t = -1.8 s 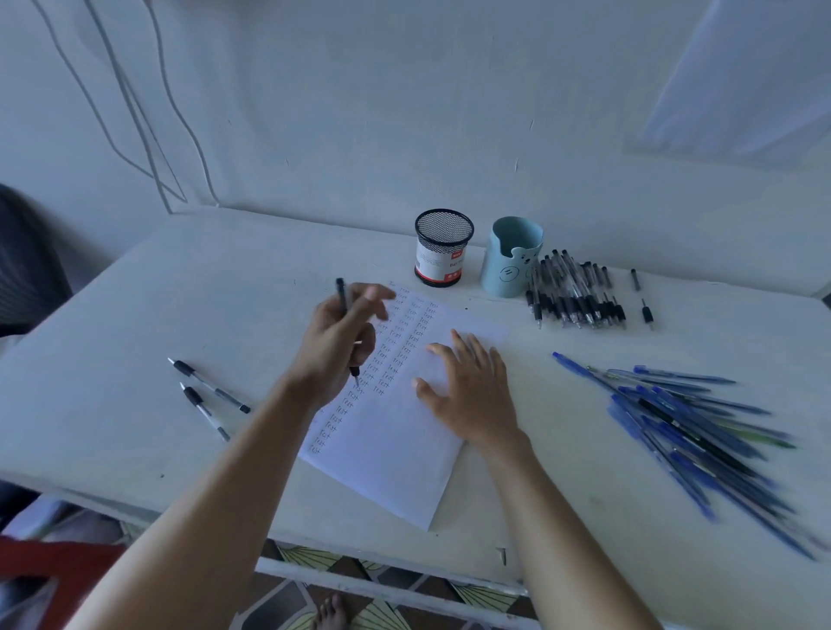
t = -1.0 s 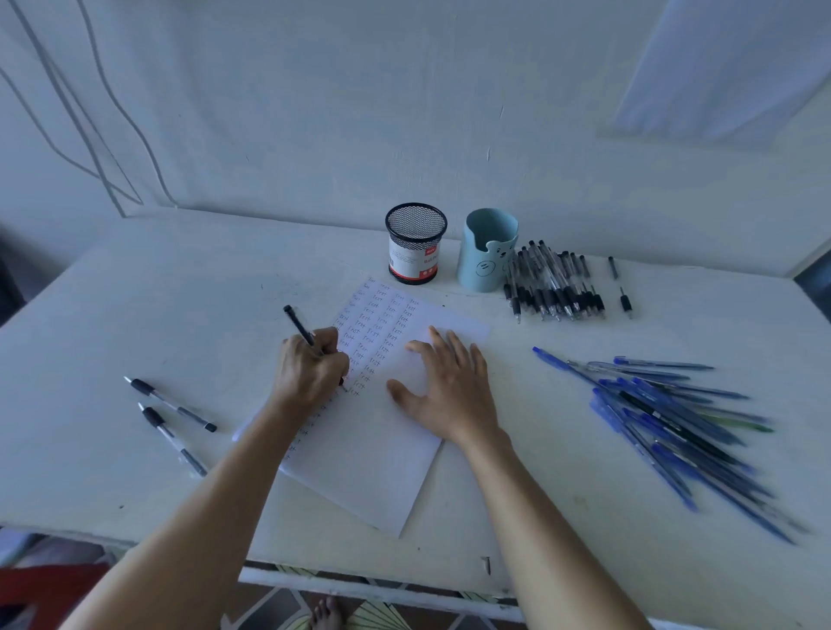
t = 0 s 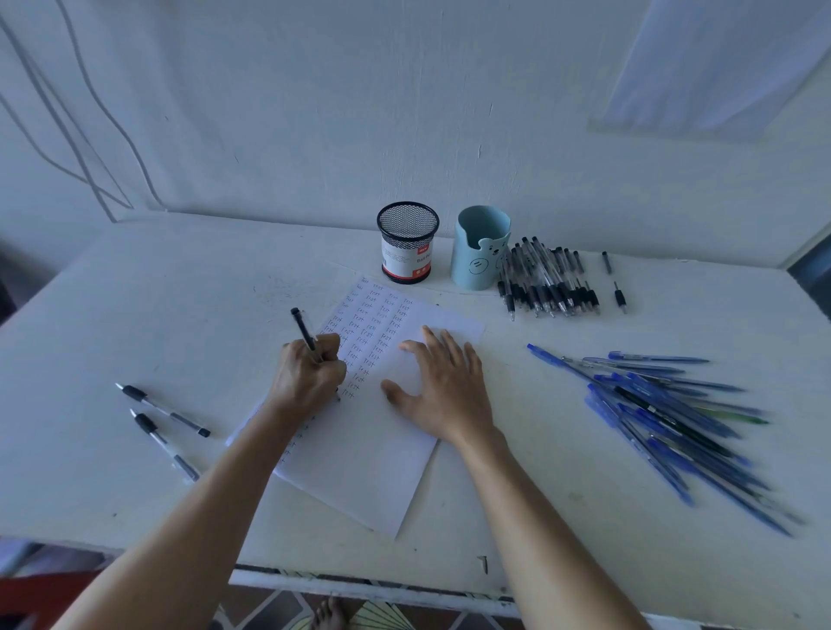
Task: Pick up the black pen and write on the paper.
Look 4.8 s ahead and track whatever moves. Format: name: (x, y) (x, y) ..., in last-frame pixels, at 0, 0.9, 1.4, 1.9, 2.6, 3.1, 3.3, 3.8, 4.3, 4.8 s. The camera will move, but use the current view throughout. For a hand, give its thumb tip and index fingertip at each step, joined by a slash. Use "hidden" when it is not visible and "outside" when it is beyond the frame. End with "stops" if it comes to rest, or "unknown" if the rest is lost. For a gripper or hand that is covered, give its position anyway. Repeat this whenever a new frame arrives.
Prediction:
black pen: (313, 348) (319, 352) (324, 346) (354, 346) (419, 356) (449, 336) (509, 303) (553, 263) (559, 271) (559, 274)
left hand: (330, 377)/(313, 369) (333, 379)/(318, 369) (324, 312)/(340, 338) (364, 326)/(361, 346) (381, 319)/(383, 293) (388, 327)/(381, 295) (392, 326)/(386, 297) (400, 319)/(392, 293) stops
right hand: (387, 381)/(403, 343) (386, 382)/(404, 343) (408, 367)/(427, 333) (421, 362)/(426, 335) (430, 348)/(432, 340) (447, 338)/(450, 338) (509, 308)/(509, 307) (554, 262)/(555, 265) (568, 270)/(563, 269) (555, 273)/(567, 268)

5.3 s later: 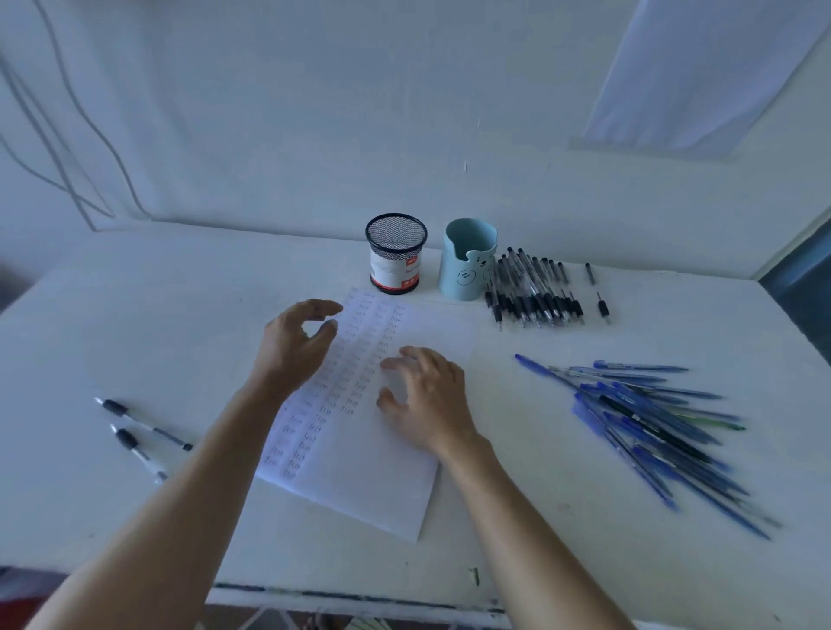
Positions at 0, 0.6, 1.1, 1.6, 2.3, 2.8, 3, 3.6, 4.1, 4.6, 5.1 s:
black pen: (144, 423) (146, 413) (217, 363) (289, 366) (295, 361) (283, 360) (286, 362) (289, 364) (291, 368) (296, 369) (279, 355)
white sheet of paper with writing: (370, 405) (350, 408) (350, 408) (353, 407) (355, 399) stops
left hand: (331, 322)/(345, 310) (186, 446)/(204, 426) (230, 351)/(237, 346) (276, 310)/(289, 362) (346, 364)/(327, 363) (312, 386)/(288, 376) (310, 390)/(294, 385) (311, 389)/(293, 382) (315, 391)/(295, 383) (316, 393)/(295, 384) (314, 362)/(311, 357)
right hand: (383, 391)/(385, 365) (366, 402)/(361, 362) (383, 392)/(383, 357) (406, 394)/(413, 350) (394, 393)/(417, 347) stops

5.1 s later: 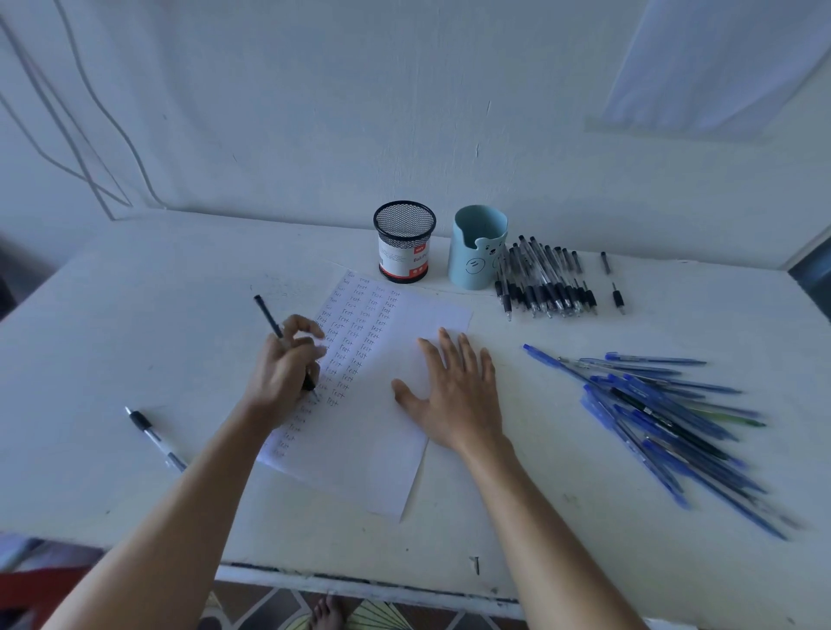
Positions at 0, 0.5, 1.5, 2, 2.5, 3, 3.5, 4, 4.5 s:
black pen: (284, 342) (319, 345) (422, 359) (494, 320) (576, 264) (571, 277) hidden hidden hidden
white sheet of paper with writing: (360, 386) (360, 386) (359, 390) (364, 388) (368, 385) (368, 385) (377, 382) (368, 385) (369, 393)
left hand: (320, 349)/(316, 345) (325, 317)/(336, 335) (393, 329)/(386, 294) (400, 327)/(387, 295) (405, 324)/(388, 293) (405, 326)/(388, 295) (354, 329)/(362, 307) (194, 406)/(152, 437) (170, 425)/(164, 402)
right hand: (399, 382)/(424, 337) (398, 382)/(423, 338) (405, 369)/(416, 342) (501, 334)/(499, 305) (580, 272)/(578, 260) (565, 274)/(573, 266) (385, 371)/(384, 347) (365, 399)/(365, 353) (362, 405)/(367, 361)

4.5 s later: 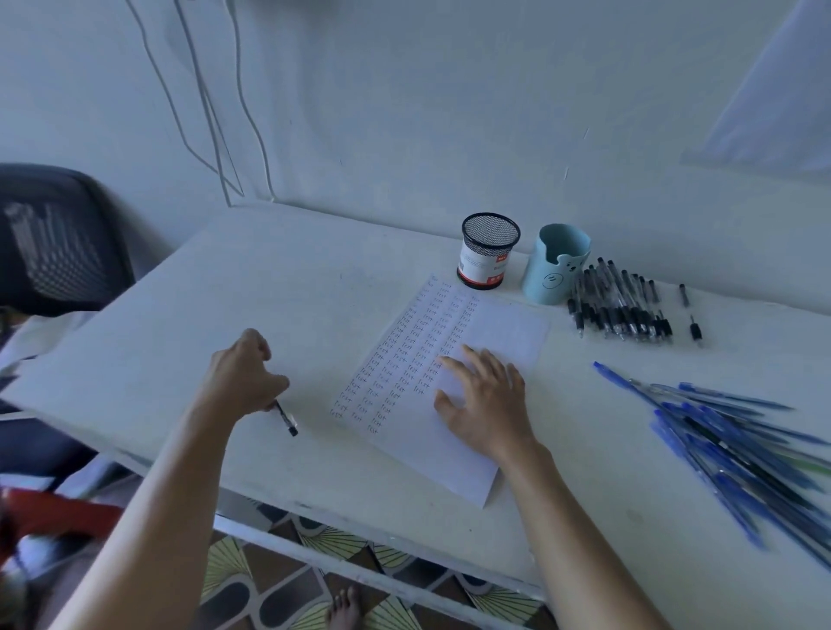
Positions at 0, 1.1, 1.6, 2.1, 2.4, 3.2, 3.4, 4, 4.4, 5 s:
black pen: (273, 401) (416, 312) (409, 329) (387, 345) (390, 342) (398, 345) (398, 346) (403, 349) (398, 347) (415, 336)
left hand: (272, 382)/(270, 362) (426, 315)/(428, 319) (402, 285)/(420, 322) (429, 352)/(420, 349) (403, 370)/(387, 361) (403, 373)/(396, 367) (402, 373)/(397, 366) (407, 374)/(404, 370) (406, 371)/(404, 369) (414, 312)/(423, 342)
right hand: (438, 392)/(441, 356) (488, 381)/(499, 349) (486, 379)/(501, 344) (485, 379)/(501, 343) (488, 380)/(500, 343) (484, 379)/(500, 343) (485, 378)/(501, 343) (484, 380)/(500, 343) (486, 380)/(501, 344) (492, 380)/(506, 344)

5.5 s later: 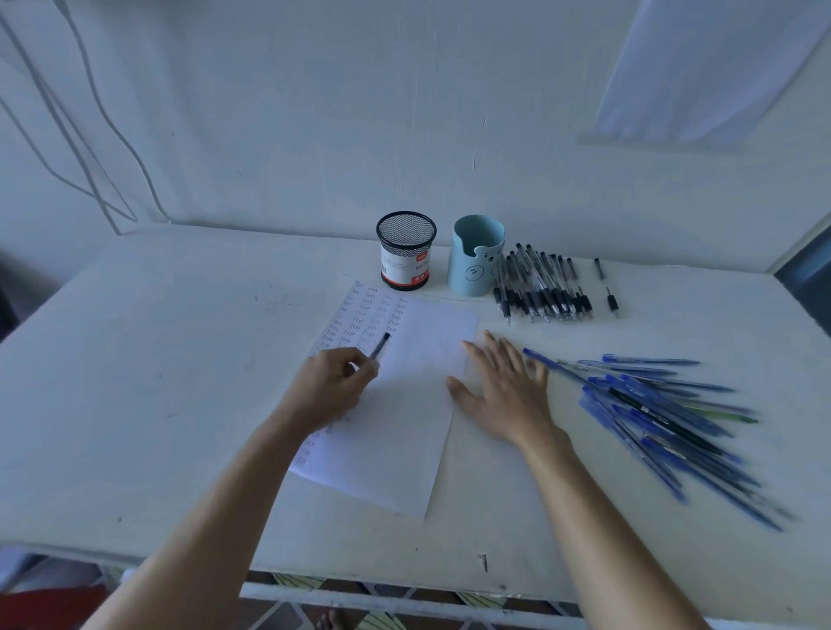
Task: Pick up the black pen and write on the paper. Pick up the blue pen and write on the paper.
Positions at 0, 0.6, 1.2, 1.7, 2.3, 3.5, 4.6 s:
black pen: (365, 365) (446, 352) (463, 357) (567, 287) (566, 284) hidden hidden
blue pen: (560, 369) (560, 369) (560, 369) (560, 369) (560, 369) (425, 378) (420, 372)
white sheet of paper with writing: (374, 394) (375, 410) (380, 411) stops
left hand: (373, 359)/(372, 376) (453, 337)/(434, 333) (416, 331)/(407, 305) (419, 328)/(409, 306) (420, 327)/(410, 306) (369, 331)/(383, 315) (435, 377)/(406, 380)
right hand: (452, 375)/(467, 336) (462, 389)/(469, 349) (462, 343)/(473, 350) (573, 286)/(571, 293) (578, 282)/(576, 296) (422, 342)/(433, 330) (469, 353)/(460, 336)

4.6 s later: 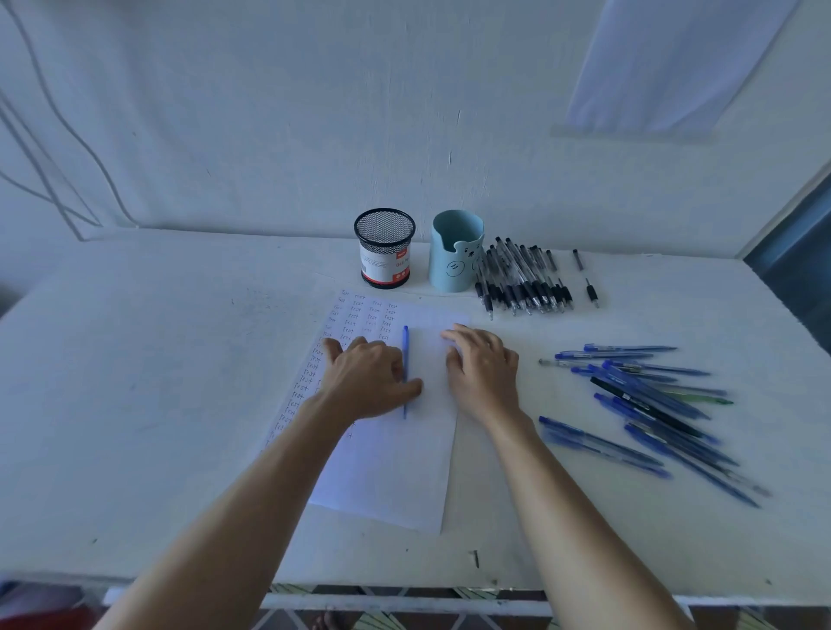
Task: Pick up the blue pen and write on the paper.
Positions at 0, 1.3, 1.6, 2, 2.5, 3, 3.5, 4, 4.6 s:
blue pen: (405, 370) (329, 350) (287, 355) (278, 376) (287, 377) (288, 378) (292, 381) (294, 382) (307, 369)
left hand: (420, 375)/(391, 379) (292, 306)/(315, 352) (288, 319)/(338, 338) (319, 388)/(298, 391) (304, 399)/(289, 388) (305, 401)/(289, 391) (308, 403)/(291, 394) (312, 402)/(292, 395) (313, 334)/(330, 350)
right hand: (454, 349)/(444, 332) (409, 393)/(423, 346) (399, 391)/(425, 341) stops

